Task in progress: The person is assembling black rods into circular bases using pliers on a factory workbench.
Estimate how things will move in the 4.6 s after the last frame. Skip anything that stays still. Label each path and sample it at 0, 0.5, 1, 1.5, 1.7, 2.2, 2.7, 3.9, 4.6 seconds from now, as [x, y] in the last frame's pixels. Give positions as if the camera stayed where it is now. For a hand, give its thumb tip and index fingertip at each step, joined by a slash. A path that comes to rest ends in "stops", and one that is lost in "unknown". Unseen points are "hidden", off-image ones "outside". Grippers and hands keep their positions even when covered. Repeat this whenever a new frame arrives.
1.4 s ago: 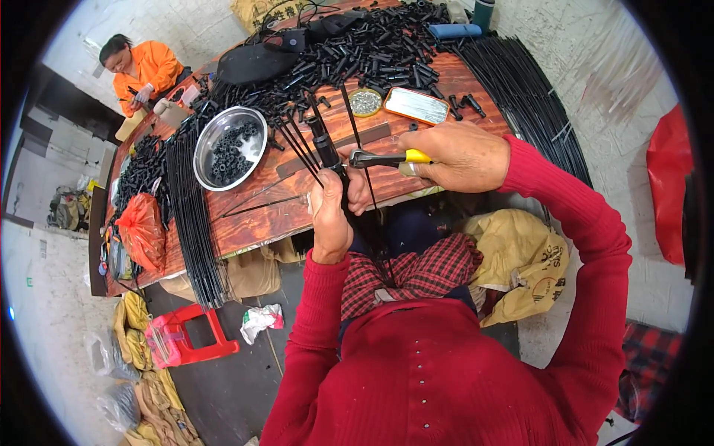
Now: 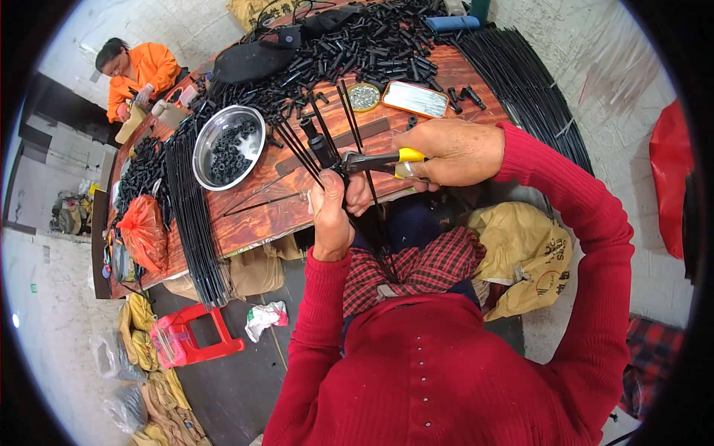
yellow-handled pliers: [402, 159] [393, 163] [405, 152] [405, 158] [402, 160] [408, 167] [428, 152] [421, 147] [421, 147]
black umbrella rib assembly: [348, 192] [347, 184] [352, 188] [356, 191] [353, 189] [346, 189] [339, 197] [254, 213] [504, 209]
left hand: [323, 171]/[356, 156] [321, 161]/[351, 150] [323, 163]/[359, 156] [335, 165]/[365, 172] [321, 164]/[358, 152] [310, 162]/[359, 144] [315, 167]/[340, 153] [147, 246]/[162, 201] [405, 214]/[415, 215]
right hand: [405, 172]/[412, 171] [395, 170]/[402, 160] [411, 165]/[411, 146] [416, 166]/[416, 149] [405, 169]/[411, 159] [408, 181]/[414, 187] [423, 165]/[425, 170] [432, 246]/[420, 229] [572, 183]/[549, 216]

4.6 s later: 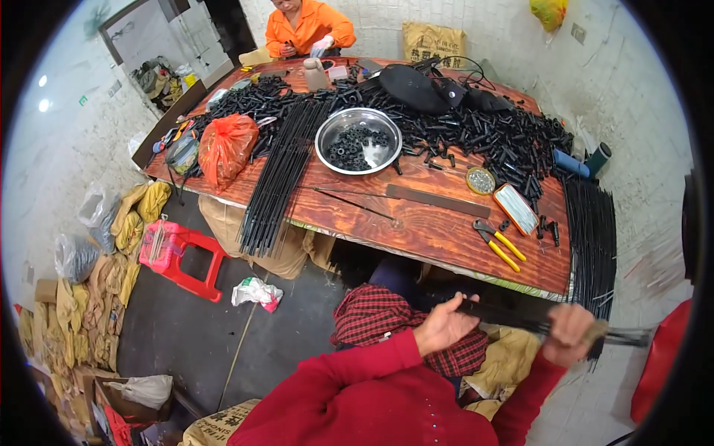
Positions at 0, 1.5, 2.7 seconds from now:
black umbrella rib assembly: [538, 323] [465, 254] [481, 261]
left hand: [458, 289]/[465, 295] [485, 233]/[481, 201] [485, 238]/[485, 209]
right hand: [596, 322]/[568, 340] [440, 250]/[428, 268] [511, 215]/[496, 207]

